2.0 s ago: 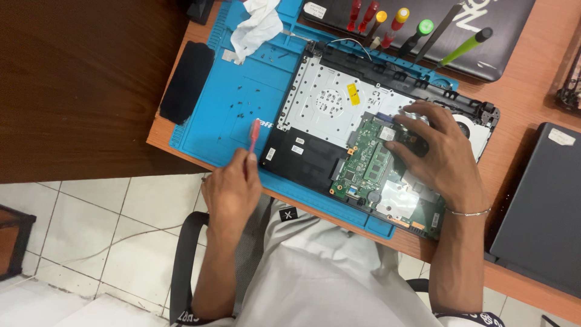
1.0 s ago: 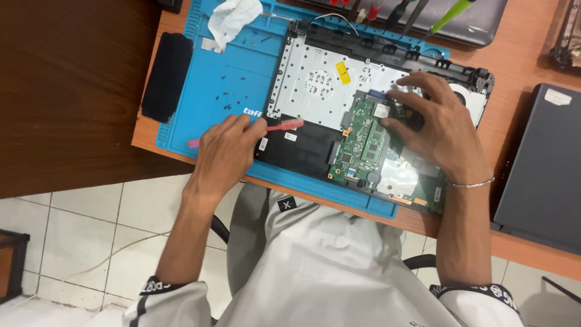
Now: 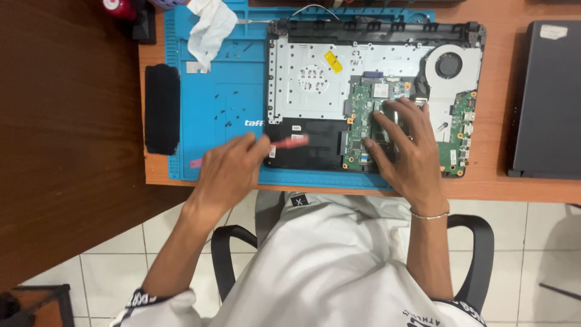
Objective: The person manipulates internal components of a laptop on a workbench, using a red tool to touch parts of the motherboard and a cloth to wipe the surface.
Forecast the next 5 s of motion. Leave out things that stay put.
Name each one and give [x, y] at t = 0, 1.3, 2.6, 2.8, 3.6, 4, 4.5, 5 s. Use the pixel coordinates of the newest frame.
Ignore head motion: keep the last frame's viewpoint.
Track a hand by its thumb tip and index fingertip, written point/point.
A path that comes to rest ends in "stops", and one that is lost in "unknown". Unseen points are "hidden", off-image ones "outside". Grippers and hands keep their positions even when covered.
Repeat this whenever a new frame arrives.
pink toothbrush: [275, 145] [312, 175] [335, 162] [338, 159] [343, 166] [338, 167] [356, 170] [310, 170]
left hand: [259, 155]/[261, 147] [288, 180]/[296, 176] [316, 162]/[321, 162] [318, 165]/[321, 165] [314, 174]/[324, 168] [317, 172]/[324, 168] [327, 176]/[337, 169] [286, 180]/[292, 174]
right hand: [369, 142]/[376, 115] [373, 143]/[381, 119] [393, 152]/[394, 138] [393, 153]/[395, 139] [403, 155]/[405, 143] stops

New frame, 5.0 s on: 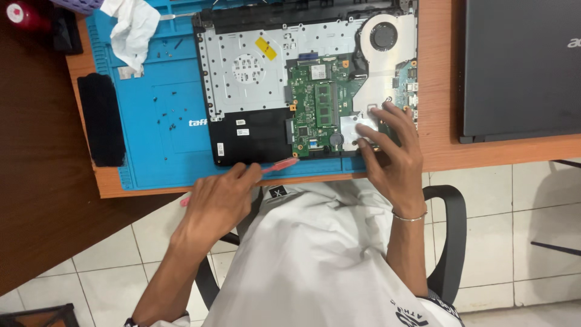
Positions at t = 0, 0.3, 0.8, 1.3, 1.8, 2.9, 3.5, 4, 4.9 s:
pink toothbrush: [267, 170] [251, 159] [266, 161] [236, 152] [231, 157] [260, 128] [253, 111] [268, 105] [274, 84]
left hand: [243, 184]/[249, 177] [238, 170]/[234, 172] [248, 174]/[253, 170] [224, 163]/[223, 166] [219, 164]/[217, 171] [251, 135]/[245, 137] [245, 118]/[239, 121] [253, 112]/[250, 114] [258, 93]/[262, 85]
right hand: [361, 139]/[357, 129] [361, 140]/[357, 128] [358, 140]/[356, 126] [334, 144]/[331, 126] [328, 143]/[325, 126] [328, 144]/[326, 126] [328, 144]/[325, 126] [326, 143]/[326, 125] [331, 139]/[330, 120]

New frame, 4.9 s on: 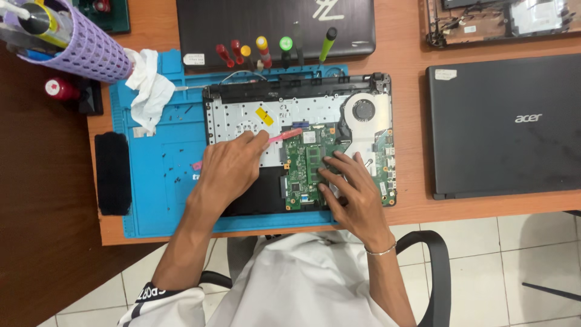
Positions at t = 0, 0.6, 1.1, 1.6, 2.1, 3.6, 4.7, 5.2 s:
pink toothbrush: [273, 140] [279, 133] [278, 139] [293, 136] [305, 139] [311, 141] [313, 111] [313, 104]
left hand: [259, 147]/[263, 140] [265, 138]/[268, 134] [266, 141]/[264, 139] [277, 139]/[278, 138] [288, 142]/[290, 140] [296, 143]/[292, 146] [300, 116]/[295, 117] [302, 111]/[298, 110]
right hand: [322, 187]/[321, 171] [322, 185]/[321, 169] [332, 179]/[332, 165] [341, 175]/[341, 162] [351, 177]/[351, 164] [362, 175]/[362, 163] stops

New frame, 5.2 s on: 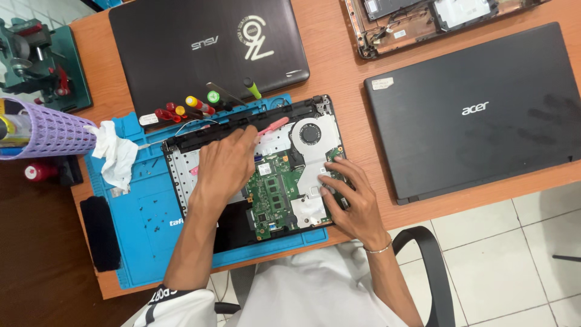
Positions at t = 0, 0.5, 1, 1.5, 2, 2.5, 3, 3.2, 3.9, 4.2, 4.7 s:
pink toothbrush: [263, 133] [282, 127] [290, 121] [300, 123] [309, 118] [315, 131] [318, 134] [321, 141] [312, 136] [312, 152] [306, 174]
left hand: [253, 141]/[251, 141] [271, 134]/[267, 135] [278, 125]/[272, 128] [290, 127]/[285, 128] [297, 122]/[292, 123] [294, 139]/[297, 133] [297, 145]/[301, 135] [300, 148]/[300, 144] [292, 146]/[297, 138] [291, 163]/[293, 156] [281, 187]/[290, 178]
right hand: [324, 190]/[321, 179] [327, 190]/[324, 178] [329, 189]/[325, 178] [332, 187]/[328, 176] [334, 187]/[330, 175] [339, 186]/[341, 169] stops

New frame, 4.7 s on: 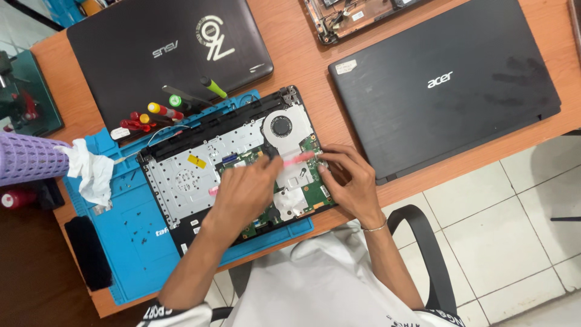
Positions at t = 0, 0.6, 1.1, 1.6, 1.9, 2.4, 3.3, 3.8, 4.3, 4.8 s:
pink toothbrush: [287, 163] [293, 160] [300, 148] [303, 180] [301, 157] [309, 154] [308, 181] [319, 204] [316, 215] [295, 224]
left hand: [263, 178]/[271, 168] [275, 178]/[278, 171] [281, 165]/[283, 160] [285, 191]/[290, 184] [280, 173]/[284, 166] [289, 169]/[290, 164] [286, 193]/[293, 187] [300, 214]/[307, 205] [294, 226]/[303, 211] [277, 235]/[283, 233]
right hand: [321, 167]/[320, 155] [325, 168]/[327, 146] [334, 172]/[331, 151] [347, 167]/[339, 145] [347, 168]/[339, 147] [347, 169]/[339, 147] [346, 171]/[335, 149] stops

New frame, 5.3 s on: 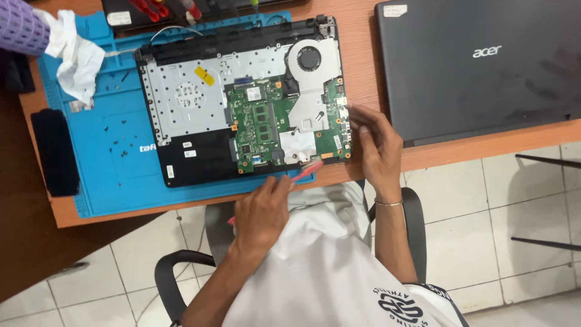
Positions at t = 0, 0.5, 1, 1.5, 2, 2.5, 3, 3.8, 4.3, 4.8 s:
pink toothbrush: [296, 178] [283, 180] [266, 190] [257, 175] [256, 161] [260, 149] [262, 105] [250, 115] [241, 118] [240, 141]
left hand: [290, 185]/[284, 189] [273, 194]/[272, 191] [260, 198]/[257, 194] [247, 183]/[246, 186] [242, 169]/[242, 168] [246, 158]/[247, 154] [239, 122]/[244, 110] [235, 124]/[235, 121] [225, 125]/[226, 123] [232, 145]/[227, 146]
right hand: [362, 126]/[355, 107] [356, 127]/[355, 109] [351, 129]/[352, 111] [353, 131]/[353, 110] [350, 129]/[352, 109] [322, 136]/[326, 114] [309, 134]/[313, 106] [308, 130]/[312, 103] [294, 128]/[289, 96] [283, 128]/[278, 96]

